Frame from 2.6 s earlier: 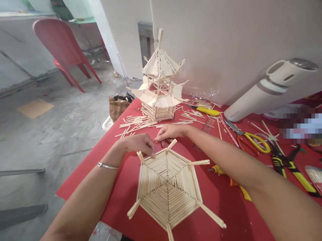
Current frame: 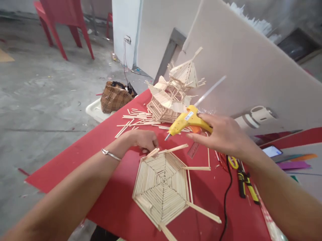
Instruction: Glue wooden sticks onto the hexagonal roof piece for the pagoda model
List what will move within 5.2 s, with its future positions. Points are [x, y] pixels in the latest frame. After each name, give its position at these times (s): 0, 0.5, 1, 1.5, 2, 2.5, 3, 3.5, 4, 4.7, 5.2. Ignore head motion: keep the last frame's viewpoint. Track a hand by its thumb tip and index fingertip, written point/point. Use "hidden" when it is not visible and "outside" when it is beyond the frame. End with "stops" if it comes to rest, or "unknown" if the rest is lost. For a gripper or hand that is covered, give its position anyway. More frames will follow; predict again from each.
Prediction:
yellow hot glue gun: [189, 119] [183, 123] [195, 119] [309, 189] [215, 176] [184, 167] [178, 163] [180, 170] [179, 168] [174, 165] [184, 166]
thin wooden stick: hidden [163, 150] [160, 148] [159, 150] [156, 158] [153, 157] [157, 150] [157, 155] stops
left hand: [158, 159]/[154, 157] [161, 154]/[155, 154] [160, 152]/[155, 154] [158, 156]/[151, 156] [154, 165]/[148, 165] [156, 162]/[149, 162] [155, 155]/[152, 156] [150, 162]/[152, 162] [152, 164]/[151, 164] [154, 163]/[152, 166] [150, 164]/[151, 166]
right hand: [190, 134]/[201, 129] [184, 134]/[186, 127] [192, 132]/[195, 123] [267, 197]/[284, 180] [202, 186]/[220, 173] [184, 181]/[195, 170] [178, 174]/[185, 165] [182, 182]/[184, 171] [181, 178]/[184, 171] [179, 175]/[181, 162] [194, 178]/[188, 171]

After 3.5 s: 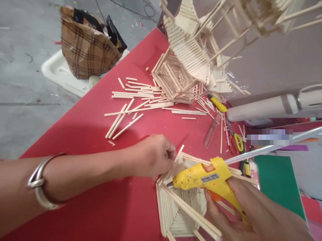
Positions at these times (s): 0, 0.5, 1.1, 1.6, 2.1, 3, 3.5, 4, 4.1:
yellow hot glue gun: [209, 177] [209, 178] [207, 179] [221, 178] [241, 179] [210, 174] [208, 172] [212, 180] [212, 180]
thin wooden stick: [176, 159] [176, 163] [175, 164] [176, 163] [178, 165] hidden hidden hidden hidden
left hand: [167, 169]/[171, 170] [170, 172]/[170, 175] [174, 173]/[170, 175] [168, 174]/[170, 176] [169, 175]/[172, 177] [171, 181]/[173, 174] [172, 184]/[173, 179] stops
right hand: [218, 199]/[216, 181] [218, 198]/[220, 183] [220, 199]/[219, 176] [244, 203]/[229, 187] [263, 215]/[236, 197] [237, 190]/[228, 167] [237, 189]/[227, 168] [242, 193]/[231, 173] [242, 194]/[231, 172]

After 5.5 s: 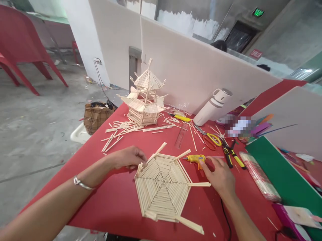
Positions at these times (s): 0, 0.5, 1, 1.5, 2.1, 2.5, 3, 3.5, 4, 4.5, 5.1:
right hand: [202, 162]/[207, 157] [179, 143]/[172, 142] [170, 137]/[162, 143] [171, 138]/[162, 144] [172, 137]/[165, 144] [173, 138]/[164, 144] [172, 139]/[162, 145] [172, 141]/[161, 146] [172, 142]/[160, 146] [171, 141]/[161, 145] [174, 138]/[163, 143]

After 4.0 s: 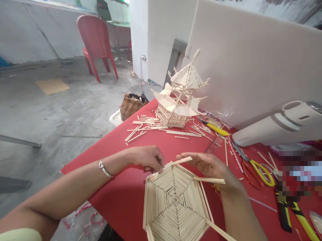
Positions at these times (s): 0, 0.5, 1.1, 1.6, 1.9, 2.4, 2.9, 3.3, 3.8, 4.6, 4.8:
clear plastic ruler: [214, 145] [214, 145] [214, 145] [214, 145] [214, 145] [214, 145] [214, 145] [214, 145] [213, 147] [214, 139] [200, 141]
left hand: [161, 173]/[160, 173] [162, 174]/[160, 174] [166, 172]/[161, 173] [166, 171]/[162, 172] [167, 172]/[162, 173] [167, 171]/[163, 173] [166, 172]/[162, 173] [166, 171]/[160, 172] [170, 171]/[159, 172] [169, 168]/[159, 172] [167, 168]/[158, 171]
right hand: [199, 155]/[183, 155] [199, 155]/[184, 155] [205, 153]/[188, 154] [206, 154]/[190, 155] [205, 154]/[190, 156] [205, 154]/[189, 155] [206, 152]/[191, 154] [227, 146]/[216, 141] [207, 151]/[213, 153] [208, 143]/[205, 144] [194, 147]/[191, 148]

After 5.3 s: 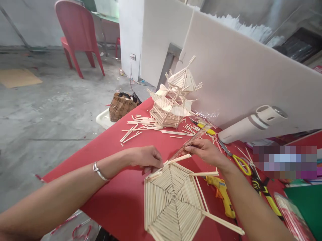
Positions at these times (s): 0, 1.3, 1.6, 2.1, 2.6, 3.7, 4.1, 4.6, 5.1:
clear plastic ruler: [191, 142] [189, 145] [198, 132] [193, 140] [190, 137] stops
left hand: [163, 168]/[157, 173] [162, 170]/[157, 173] [163, 169]/[156, 172] [165, 167]/[156, 171] [170, 167]/[159, 172] [167, 153]/[161, 155] [156, 185]/[151, 172] [159, 178]/[151, 163] [159, 160]/[152, 149]
right hand: [185, 149]/[183, 151] [184, 151]/[182, 154] [193, 140]/[191, 140] [195, 140]/[196, 139] [196, 144]/[196, 142] [230, 196]/[224, 172] outside [190, 240]/[185, 236] outside

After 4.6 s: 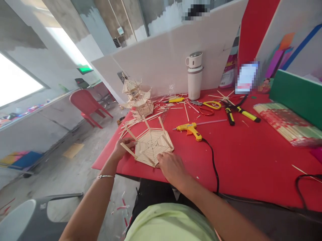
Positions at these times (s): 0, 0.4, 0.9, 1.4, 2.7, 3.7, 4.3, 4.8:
left hand: [138, 144]/[135, 141] [136, 136]/[134, 134] [134, 137]/[134, 136] [136, 136]/[136, 134] [139, 133]/[140, 134] stops
right hand: [161, 162]/[160, 162] [152, 166]/[148, 167] [164, 112]/[159, 112] [150, 115]/[148, 118] [141, 130]/[140, 133] stops

